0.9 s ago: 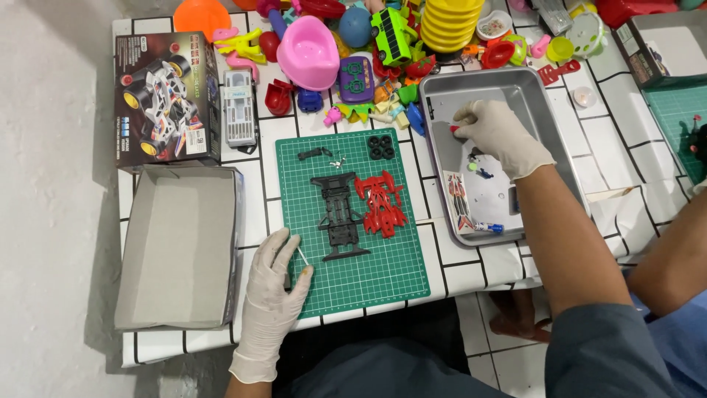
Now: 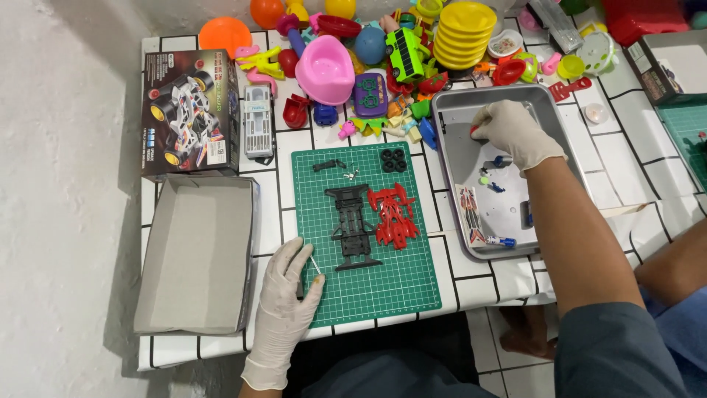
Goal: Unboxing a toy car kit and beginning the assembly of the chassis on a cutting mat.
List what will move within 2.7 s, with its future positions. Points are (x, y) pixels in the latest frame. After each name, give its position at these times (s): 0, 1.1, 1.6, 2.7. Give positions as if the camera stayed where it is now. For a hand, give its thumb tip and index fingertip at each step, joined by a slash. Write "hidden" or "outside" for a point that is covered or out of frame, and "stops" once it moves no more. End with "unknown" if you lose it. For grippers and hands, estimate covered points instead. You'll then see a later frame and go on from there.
small red plastic parts: (474, 129) (435, 395) (333, 234) (311, 215)
left hand: (321, 276)/(310, 246) (306, 280)/(298, 253) (306, 280)/(294, 253) (303, 279)/(292, 252)
right hand: (476, 138)/(472, 132) outside/(430, 389) (331, 240)/(332, 225) (315, 209)/(310, 205)

